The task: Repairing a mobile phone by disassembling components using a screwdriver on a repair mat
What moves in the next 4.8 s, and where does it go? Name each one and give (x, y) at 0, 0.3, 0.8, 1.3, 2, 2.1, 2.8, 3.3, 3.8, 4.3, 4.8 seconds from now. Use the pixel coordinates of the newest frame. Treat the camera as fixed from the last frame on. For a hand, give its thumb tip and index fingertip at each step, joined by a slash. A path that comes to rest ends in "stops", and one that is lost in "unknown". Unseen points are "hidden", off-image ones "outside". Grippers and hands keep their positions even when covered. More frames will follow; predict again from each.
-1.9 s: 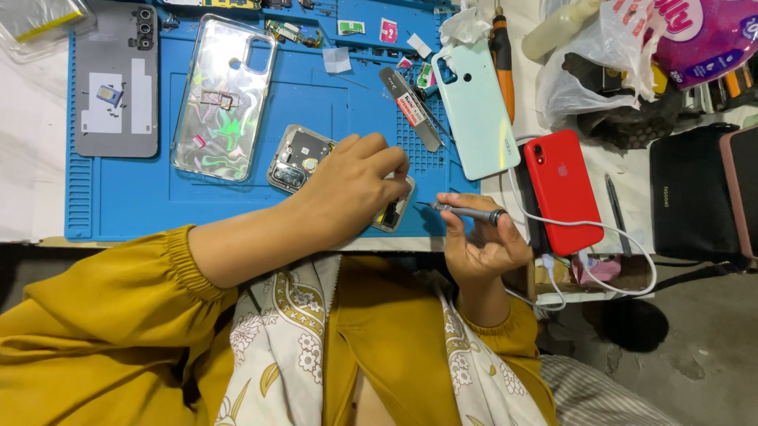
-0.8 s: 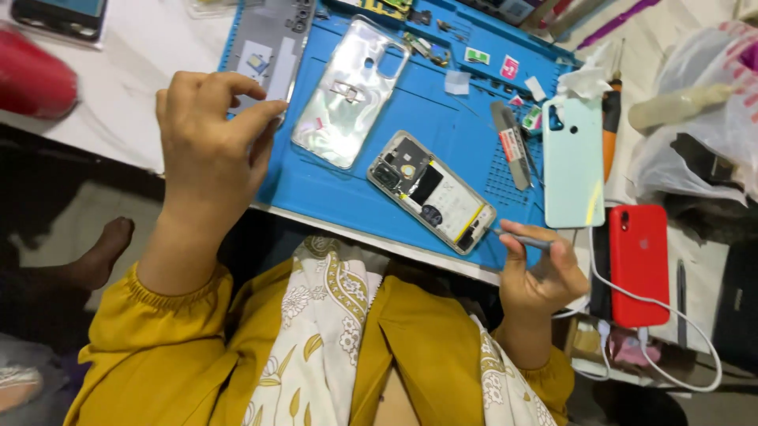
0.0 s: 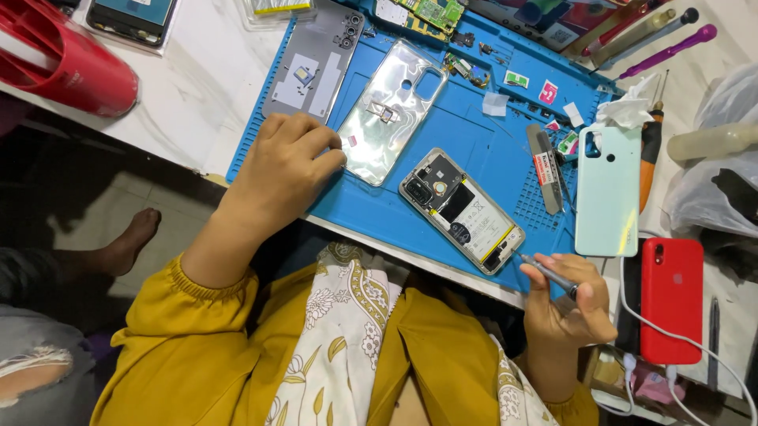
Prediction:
silver precision screwdriver: (550, 275) (545, 271) (568, 262) (550, 273) (571, 305) (573, 318) (580, 250) (537, 211) (515, 170) (523, 179) (523, 179)
opened phone with exposed battery: (462, 212) (462, 212) (462, 212) (462, 212) (462, 212) (462, 212) (462, 212) (462, 212) (462, 212) (453, 204) (555, 190)
left hand: (322, 152)/(327, 161) (345, 159)/(350, 170) (335, 157)/(339, 162) (332, 146)/(331, 161) (345, 156)/(336, 169) (345, 159)/(339, 169) (339, 150)/(348, 152) (325, 152)/(337, 149) (342, 153)/(337, 149) (351, 169)/(334, 162) (344, 163)/(333, 161)
right hand: (527, 265)/(586, 295) (525, 261)/(579, 283) (527, 261)/(610, 269) (521, 268)/(550, 252) (537, 305)/(539, 267) (548, 327)/(530, 271) (558, 243)/(626, 246) (540, 222)/(551, 196) (549, 186)/(525, 155) (450, 237)/(465, 184) (543, 230)/(603, 164)

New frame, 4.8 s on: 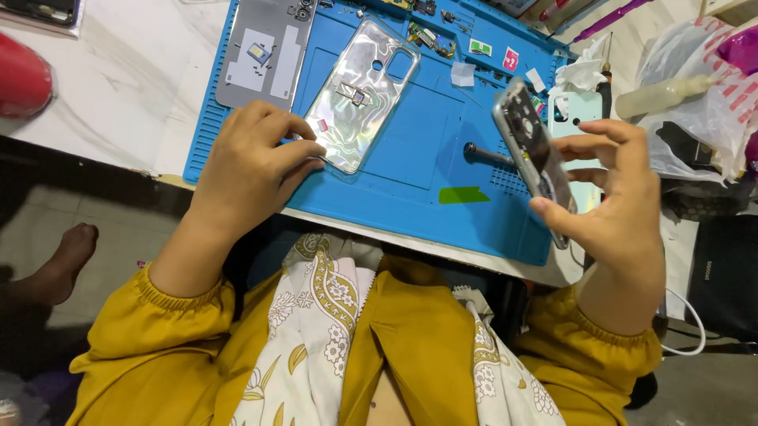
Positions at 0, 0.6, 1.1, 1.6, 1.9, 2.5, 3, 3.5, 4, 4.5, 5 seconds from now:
opened phone with exposed battery: (535, 160) (438, 196) (446, 170) (451, 161) stops
clear phone case: (360, 96) (358, 103) (358, 103) (358, 103) (356, 94) (431, 34) outside (364, 44) (363, 46) (392, 18) (401, 4)
left hand: (324, 154)/(312, 152) (160, 177)/(160, 169) (122, 91)/(114, 65) (272, 75)/outside (296, 113)/outside (289, 75)/outside (284, 42)/outside (343, 127)/outside (340, 124)/outside (321, 100)/outside (327, 65)/outside
right hand: (531, 201)/(585, 131) (440, 234)/(463, 178) (449, 209)/(463, 137) (441, 73)/(417, 25) (408, 43)/(406, 26) outside outside (457, 25)/(456, 39) (452, 39)/(452, 35) (454, 23)/(463, 29) (464, 25)/(475, 27)

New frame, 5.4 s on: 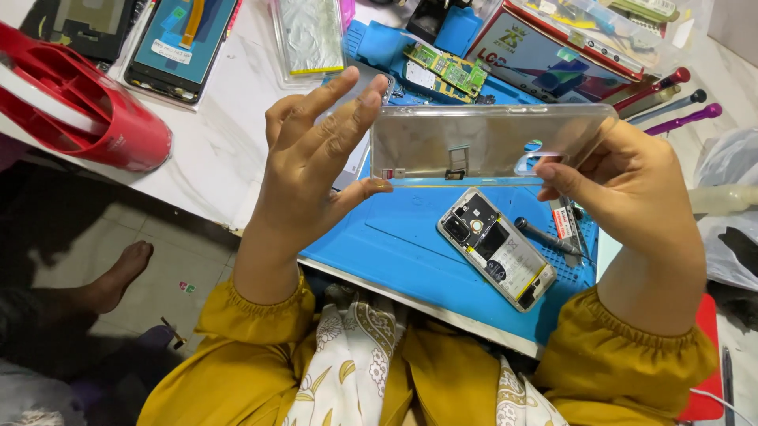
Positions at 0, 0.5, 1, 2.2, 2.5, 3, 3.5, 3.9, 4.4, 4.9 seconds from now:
silver precision screwdriver: (547, 238) (547, 238) (547, 238) (547, 238) (547, 238) (547, 238) (547, 238) (547, 238) (691, 190) (645, 191)
clear phone case: (488, 146) (515, 202) (520, 235) (415, 183) (428, 184) stops
left hand: (406, 177)/(372, 104) (402, 237)/(402, 142) (402, 251)/(413, 180) (381, 161)/(372, 115) (394, 195)/(386, 155) (431, 405)/outside (442, 391)/(438, 413) (459, 415)/(437, 419) (506, 266)/(520, 259) (433, 45)/(432, 52)
right hand: (542, 173)/(554, 163) (598, 260)/(579, 197) (599, 305)/(575, 235) (464, 149)/(460, 118) (678, 198)/(662, 173) (570, 309)/(563, 287) (563, 305)/(546, 286) (587, 268)/(576, 249) (658, 195)/(667, 194) (610, 184)/(622, 182)

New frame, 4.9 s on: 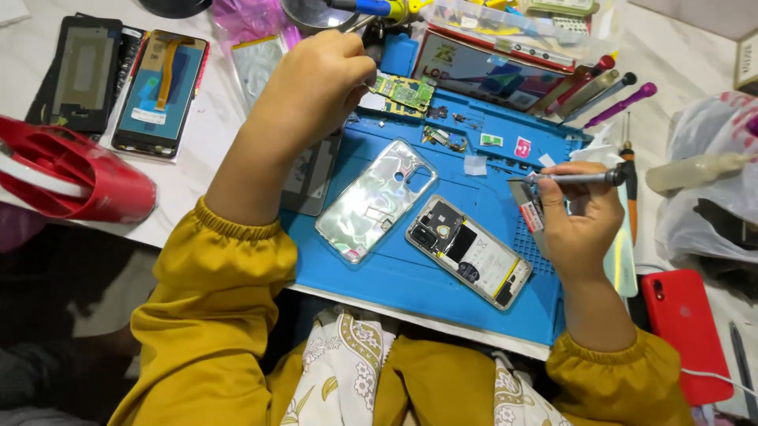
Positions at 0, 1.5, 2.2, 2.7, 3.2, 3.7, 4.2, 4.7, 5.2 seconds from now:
silver precision screwdriver: (574, 179) (658, 270) (671, 270) (645, 262) (589, 241) (587, 237) (589, 240) (587, 242) (583, 244)
left hand: (360, 76)/(358, 82) (497, 242)/(494, 244) (529, 244)/(524, 252) (515, 245)/(508, 246) (506, 262)/(508, 262) (505, 261)/(506, 261) (500, 257)/(502, 254) stops
right hand: (544, 176)/(555, 173) (616, 252)/(640, 253) (630, 250)/(648, 254) (607, 250)/(623, 250) (563, 241)/(640, 226) (559, 241)/(630, 222) (562, 243)/(635, 225) (560, 244)/(634, 228) (554, 248)/(626, 230)

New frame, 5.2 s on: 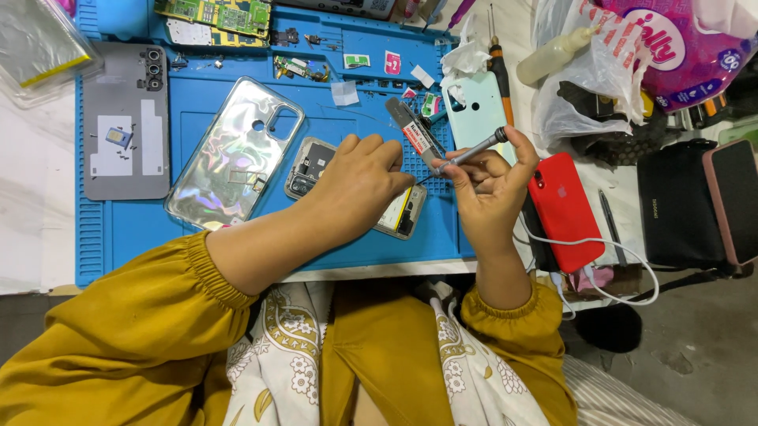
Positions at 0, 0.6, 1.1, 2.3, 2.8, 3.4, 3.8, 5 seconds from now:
silver precision screwdriver: (470, 153) (461, 157) (446, 177) (444, 173) (443, 180) stops
left hand: (402, 185)/(401, 186) (401, 185)/(400, 187) (402, 186)/(398, 189) (402, 187)/(399, 190) (397, 180)/(391, 184) (359, 110)/(366, 96) (159, 28)/outside (215, 54)/(208, 56)
right hand: (448, 164)/(507, 128) (442, 169)/(495, 136) (428, 185)/(463, 166) (433, 178)/(458, 157) (423, 183)/(461, 169) (426, 182)/(456, 172) (444, 183)/(461, 169) (436, 183)/(459, 178)

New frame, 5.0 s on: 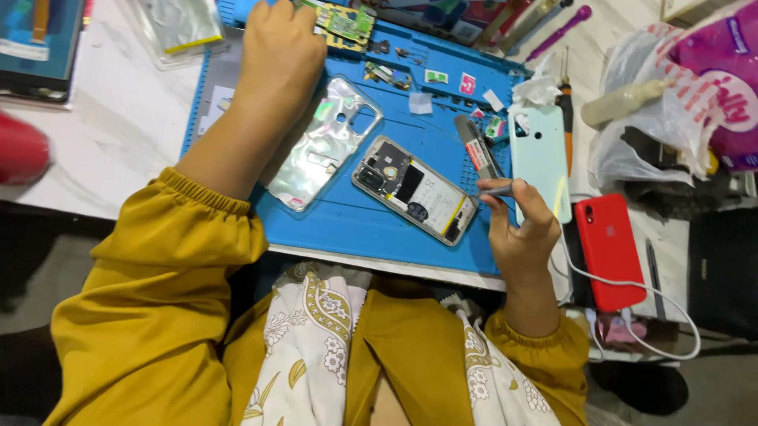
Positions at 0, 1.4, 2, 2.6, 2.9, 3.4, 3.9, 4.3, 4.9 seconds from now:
silver precision screwdriver: (497, 191) (557, 208) (545, 213) (524, 204) (520, 204) (521, 207) (524, 207) (516, 201) (510, 207)
left hand: (313, 49)/(307, 50) (483, 190)/(481, 193) (473, 182)/(476, 186) (454, 202)/(452, 206) (456, 206)/(454, 208) (460, 207)/(463, 208) (462, 208)/(468, 206) (452, 201)/(453, 205) (348, 178)/(375, 150)
right hand: (489, 194)/(517, 189) (541, 207)/(607, 213) (524, 213)/(590, 214) (508, 206)/(565, 201) (507, 206)/(563, 200) (506, 208)/(563, 204) (508, 207)/(562, 203) (499, 203)/(547, 192) (487, 202)/(522, 197)

